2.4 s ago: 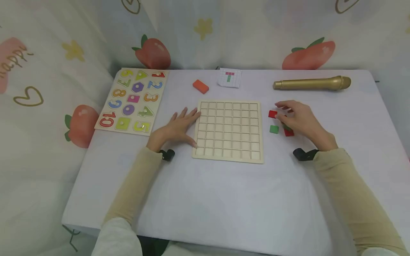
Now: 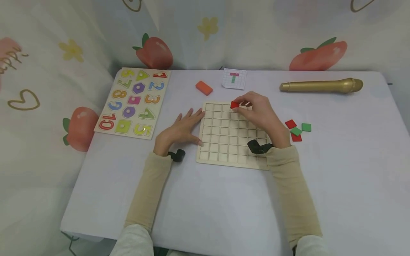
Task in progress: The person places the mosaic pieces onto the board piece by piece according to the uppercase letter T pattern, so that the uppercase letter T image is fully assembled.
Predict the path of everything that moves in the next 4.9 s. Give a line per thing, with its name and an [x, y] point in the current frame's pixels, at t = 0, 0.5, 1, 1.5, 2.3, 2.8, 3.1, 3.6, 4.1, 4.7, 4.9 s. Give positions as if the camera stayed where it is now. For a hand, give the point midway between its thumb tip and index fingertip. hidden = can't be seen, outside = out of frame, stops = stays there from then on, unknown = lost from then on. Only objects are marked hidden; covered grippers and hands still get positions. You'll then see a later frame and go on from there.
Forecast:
red square tile: [234, 105] [230, 111] [227, 114] stops
right hand: [241, 107] [236, 113] [232, 115] [231, 115] [234, 115] [243, 114] [260, 117] [286, 114] [297, 119] [298, 124] [298, 124]

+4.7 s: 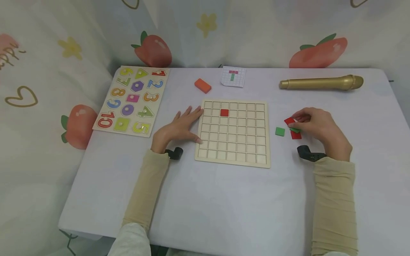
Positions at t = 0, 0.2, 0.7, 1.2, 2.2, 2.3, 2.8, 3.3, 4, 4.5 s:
red square tile: [290, 121] [289, 120] [288, 120] [285, 121] [265, 111] [262, 111] [250, 112] [246, 113] [244, 114] [238, 117]
right hand: [297, 122] [297, 122] [295, 120] [293, 117] [275, 109] [272, 108] [260, 110] [255, 113] [253, 114] [248, 118]

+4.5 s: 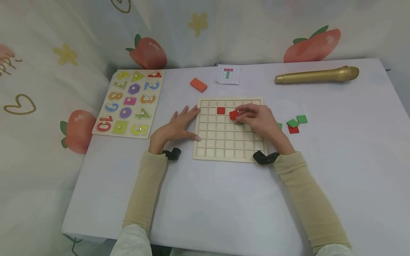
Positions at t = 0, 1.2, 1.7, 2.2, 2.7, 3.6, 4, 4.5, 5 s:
red square tile: [293, 129] [293, 129] [293, 129] [293, 129] [293, 129] [287, 129] [280, 124] [260, 105] [235, 81]
right hand: [244, 115] [240, 110] [257, 115] [286, 131] [298, 129] [296, 131] [288, 120] [272, 103] [246, 77]

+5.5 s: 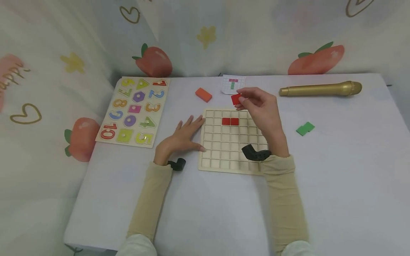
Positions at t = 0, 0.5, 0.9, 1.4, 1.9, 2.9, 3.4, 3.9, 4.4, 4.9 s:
red square tile: [236, 100] [238, 107] [241, 114] [247, 120] [244, 121] stops
right hand: [247, 95] [247, 103] [249, 111] [254, 117] [252, 117] [252, 115] [251, 116] [267, 111] [273, 110] [265, 112]

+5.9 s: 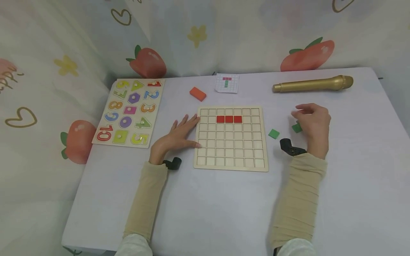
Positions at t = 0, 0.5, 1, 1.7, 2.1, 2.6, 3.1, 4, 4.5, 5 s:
green square tile: [302, 123] [301, 124] [298, 122] [278, 113] [264, 112] [250, 114] [240, 121] [231, 125] [231, 125] [229, 128]
right hand: [300, 111] [307, 123] [305, 122] [287, 109] [274, 110] [260, 114] [249, 120] [240, 124] [240, 125] [238, 127]

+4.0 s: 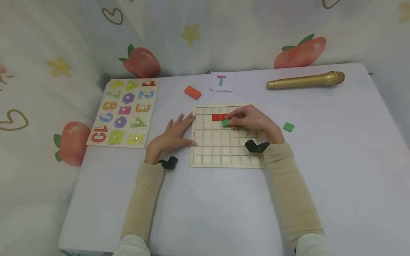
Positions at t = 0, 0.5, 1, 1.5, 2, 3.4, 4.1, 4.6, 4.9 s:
right hand: [235, 122] [235, 123] [233, 125] [233, 124] [260, 128] [270, 132] [269, 130] stops

